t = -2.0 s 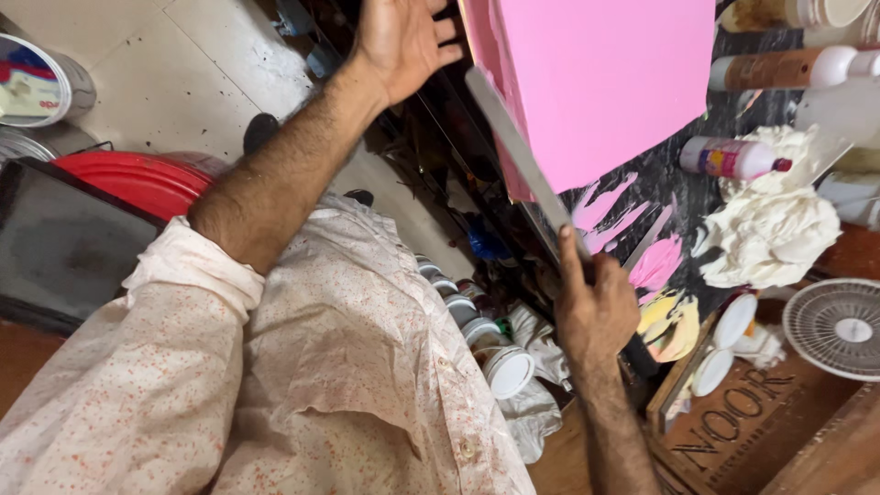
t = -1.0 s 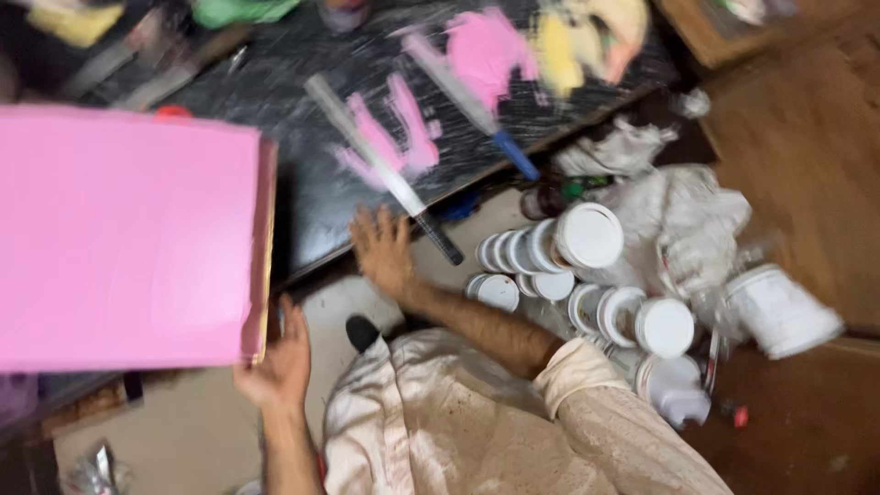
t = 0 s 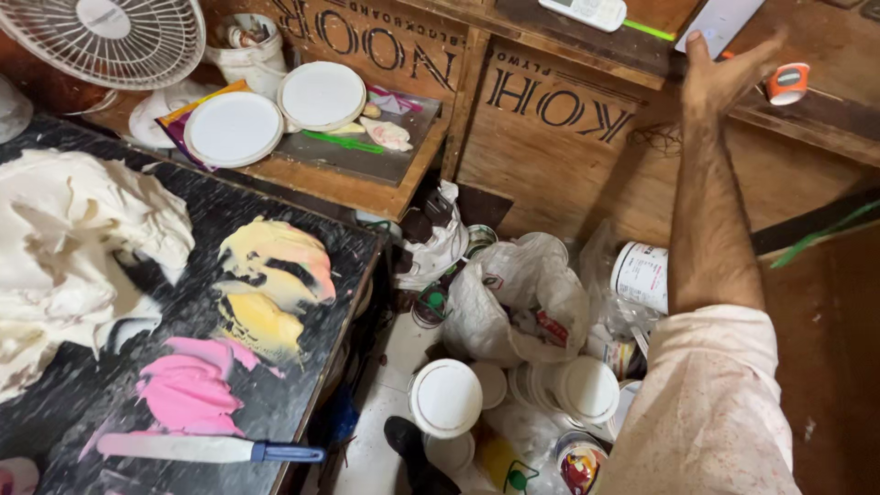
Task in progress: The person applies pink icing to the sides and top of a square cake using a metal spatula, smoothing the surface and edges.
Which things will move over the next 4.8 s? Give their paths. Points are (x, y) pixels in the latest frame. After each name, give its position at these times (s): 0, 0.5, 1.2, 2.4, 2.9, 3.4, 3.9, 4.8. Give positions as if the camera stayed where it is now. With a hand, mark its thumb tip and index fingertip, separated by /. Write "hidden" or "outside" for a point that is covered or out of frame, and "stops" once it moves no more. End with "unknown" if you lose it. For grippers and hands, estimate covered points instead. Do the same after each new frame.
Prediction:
long black-handled metal spatula: (230, 490) (230, 490) (230, 490) (230, 490) (230, 490) (230, 490) (230, 490) (239, 425)
smartphone: (723, 16) (763, 28) outside hidden hidden hidden hidden hidden
right hand: (696, 32)/outside (707, 34)/(805, 27) outside outside outside outside outside (298, 409)/(251, 415)

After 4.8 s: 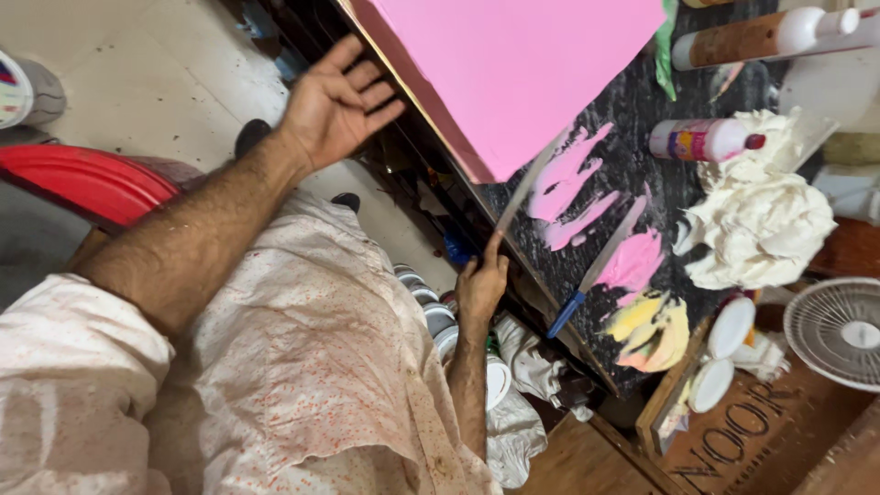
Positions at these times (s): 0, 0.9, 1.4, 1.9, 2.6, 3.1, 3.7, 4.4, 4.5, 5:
square pink cake on gold board: (509, 62) outside outside (508, 45) (463, 8) (463, 4) (523, 40) (503, 39) stops
long black-handled metal spatula: (506, 220) (531, 92) (521, 221) (592, 245) (612, 180) (536, 137) (551, 252) (613, 296) (613, 316) (642, 347)
blue-handled metal spatula: (598, 265) (598, 265) (598, 265) (598, 265) (598, 265) (598, 265) (598, 265) (598, 265) (598, 265) (690, 233)
left hand: (362, 97)/(378, 26) outside outside outside outside outside outside (490, 327)/(492, 318) (485, 335)/(488, 323) (492, 347)/(498, 337)
right hand: (476, 259)/(505, 232) (532, 150)/(535, 106) (539, 247)/(528, 216) (557, 280)/(580, 259) (585, 244)/(616, 209) (557, 176)/(539, 138) (529, 297)/(538, 269) (586, 300)/(593, 290) (543, 295)/(549, 302) (543, 294)/(549, 287)

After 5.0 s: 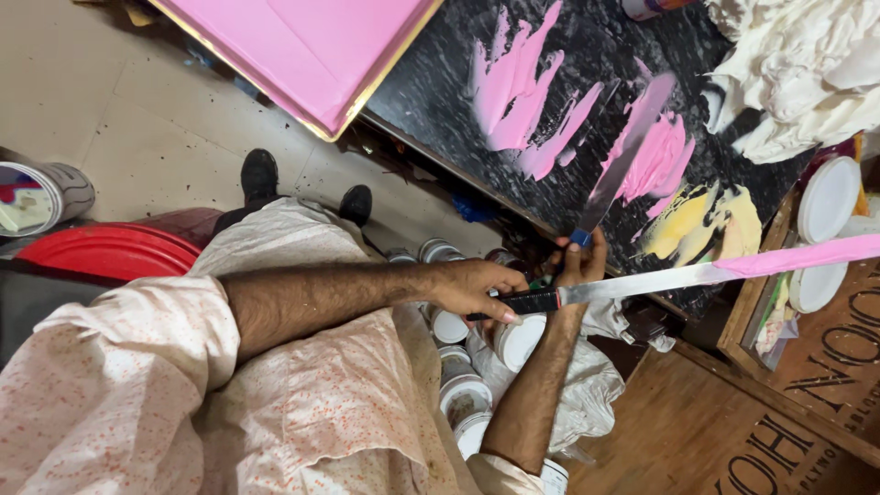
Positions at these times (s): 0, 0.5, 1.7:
long black-handled metal spatula: (681, 278) (671, 283) (650, 254)
blue-handled metal spatula: (619, 165) (481, 162) (505, 114)
right hand: (572, 243)/(580, 233) (494, 230)/(506, 210) (522, 188)/(537, 160)

